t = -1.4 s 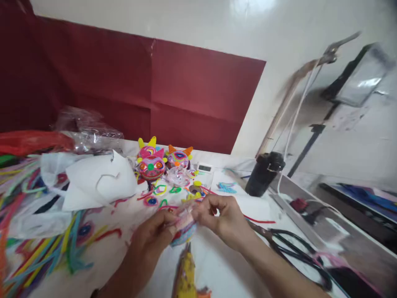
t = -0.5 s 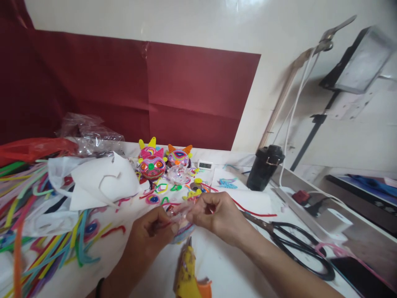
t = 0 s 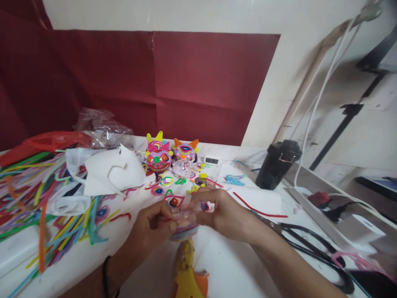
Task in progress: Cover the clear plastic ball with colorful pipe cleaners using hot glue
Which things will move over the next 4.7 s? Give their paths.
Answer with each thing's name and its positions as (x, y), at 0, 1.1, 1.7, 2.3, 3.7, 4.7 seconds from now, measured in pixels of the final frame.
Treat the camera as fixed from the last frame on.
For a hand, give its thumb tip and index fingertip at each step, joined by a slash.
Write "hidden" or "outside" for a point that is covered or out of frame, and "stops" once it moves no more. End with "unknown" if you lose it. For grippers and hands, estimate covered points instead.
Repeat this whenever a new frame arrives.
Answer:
plastic ball wrapped in colorful pipe cleaners: (184, 225) (182, 231) (186, 234) (183, 235) (173, 219) (172, 219)
yellow hot glue gun: (187, 275) (187, 275) (187, 275) (187, 275) (180, 281) (232, 242)
left hand: (177, 222)/(167, 225) (177, 219)/(168, 228) (182, 219)/(180, 223) (184, 223)/(177, 232) (170, 206)/(164, 217) (167, 202)/(170, 210)
right hand: (190, 218)/(185, 214) (184, 224)/(192, 223) (187, 228)/(190, 228) (185, 222)/(181, 221) (185, 288)/(186, 286) (234, 261)/(231, 239)

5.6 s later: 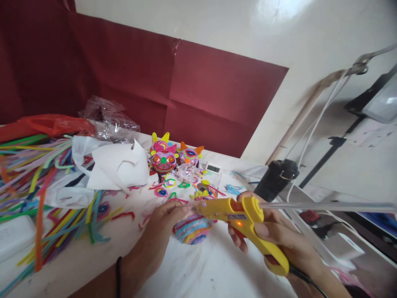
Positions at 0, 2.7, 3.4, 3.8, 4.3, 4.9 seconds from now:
plastic ball wrapped in colorful pipe cleaners: (191, 225) (192, 226) (193, 226) (190, 225) (188, 219) (199, 230)
yellow hot glue gun: (242, 217) (245, 221) (251, 227) (273, 250) (198, 278) (205, 274)
left hand: (189, 208)/(187, 215) (192, 208)/(190, 218) (191, 210)/(186, 222) (186, 209)/(179, 220) (184, 209)/(178, 217) (186, 236)/(184, 241)
right hand: (257, 230)/(243, 214) (257, 231)/(255, 209) (269, 247)/(255, 213) (295, 269)/(270, 229) (207, 297)/outside (214, 242)/(207, 229)

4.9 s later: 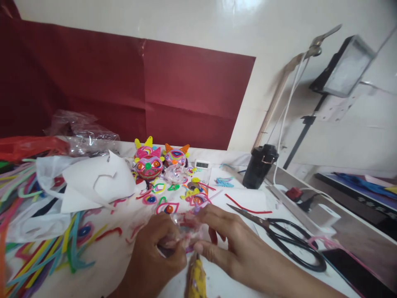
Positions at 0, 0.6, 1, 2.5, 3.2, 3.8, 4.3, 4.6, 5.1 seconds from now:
plastic ball wrapped in colorful pipe cleaners: (184, 234) (187, 233) (188, 229) (184, 231) (193, 253) (183, 239) (186, 238) stops
yellow pipe cleaner: (192, 192) (192, 192) (192, 192) (202, 175) (190, 217) (186, 210) (188, 211) (189, 212) (185, 207)
left hand: (173, 243)/(170, 250) (181, 246)/(178, 260) (185, 243)/(183, 260) (176, 242)/(175, 256) (180, 241)/(176, 252) (173, 231)/(164, 239) (173, 235)/(169, 240) (177, 239)/(172, 245) (176, 233)/(168, 241)
right hand: (197, 245)/(191, 233) (201, 251)/(198, 255) (203, 247)/(202, 260) (205, 174)/(209, 176) (191, 223)/(189, 212) (192, 208)/(191, 206) (191, 209)/(190, 204) (197, 209)/(191, 205) (198, 221)/(188, 198)

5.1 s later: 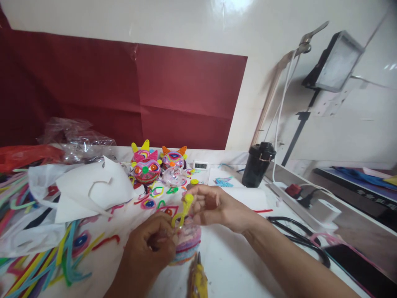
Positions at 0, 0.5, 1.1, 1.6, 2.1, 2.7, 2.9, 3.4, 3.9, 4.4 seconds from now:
plastic ball wrapped in colorful pipe cleaners: (185, 242) (182, 236) (184, 238) (180, 246) (177, 239) (173, 243) stops
yellow pipe cleaner: (183, 210) (185, 222) (197, 193) (198, 199) (197, 202) (190, 206) (188, 214) (198, 199) (205, 196) (193, 190)
left hand: (174, 238)/(166, 248) (170, 245)/(169, 253) (174, 237)/(170, 247) (173, 219)/(180, 229) (165, 218)/(170, 222) (166, 210)/(169, 203) (179, 220)/(181, 215) (195, 196)/(193, 203) (197, 207)/(200, 218) (187, 200)/(186, 195)
right hand: (196, 225)/(185, 202) (191, 213)/(192, 211) (203, 193)/(205, 193) (201, 198)/(205, 197) (198, 203)/(203, 201) (196, 200)/(197, 200) (186, 218)/(188, 212) (203, 198)/(201, 190) (205, 183)/(211, 191) (204, 189)/(209, 199)

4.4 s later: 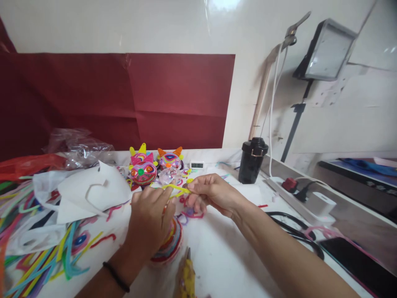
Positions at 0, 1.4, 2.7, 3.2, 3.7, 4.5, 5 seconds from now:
yellow pipe cleaner: (178, 188) (141, 201) hidden hidden hidden hidden hidden
green pipe cleaner: hidden (165, 190) (160, 202) (161, 200) (166, 213) (136, 215) (136, 215)
left hand: (172, 198)/(174, 194) (135, 204)/(141, 203) (148, 204)/(146, 221) (150, 206)/(155, 216) (151, 211)/(157, 217) (70, 223)/(74, 224) (71, 260)/(77, 268)
right hand: (186, 187)/(191, 196) (166, 191)/(167, 190) (166, 205)/(166, 204) (169, 198)/(166, 205) (160, 211)/(152, 215) (175, 195)/(173, 201) (179, 191)/(178, 198)

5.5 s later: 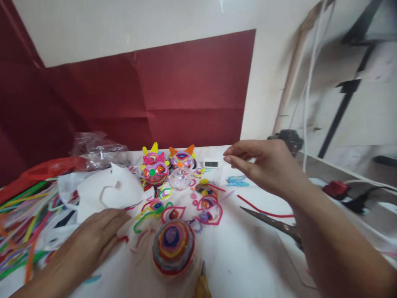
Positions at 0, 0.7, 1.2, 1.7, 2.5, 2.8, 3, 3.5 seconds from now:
white cut paper sheet: (109, 192) (96, 178) (91, 173) (94, 195) stops
pink pipe cleaner: hidden hidden hidden hidden (180, 191) (192, 198) (190, 199) (187, 201)
right hand: (227, 158)/(225, 162) (210, 199)/(206, 200) (207, 198)/(206, 200) (209, 199)/(204, 198) (184, 191)/(182, 200) (208, 194)/(213, 207) (209, 194)/(216, 208) (201, 209)/(196, 211)

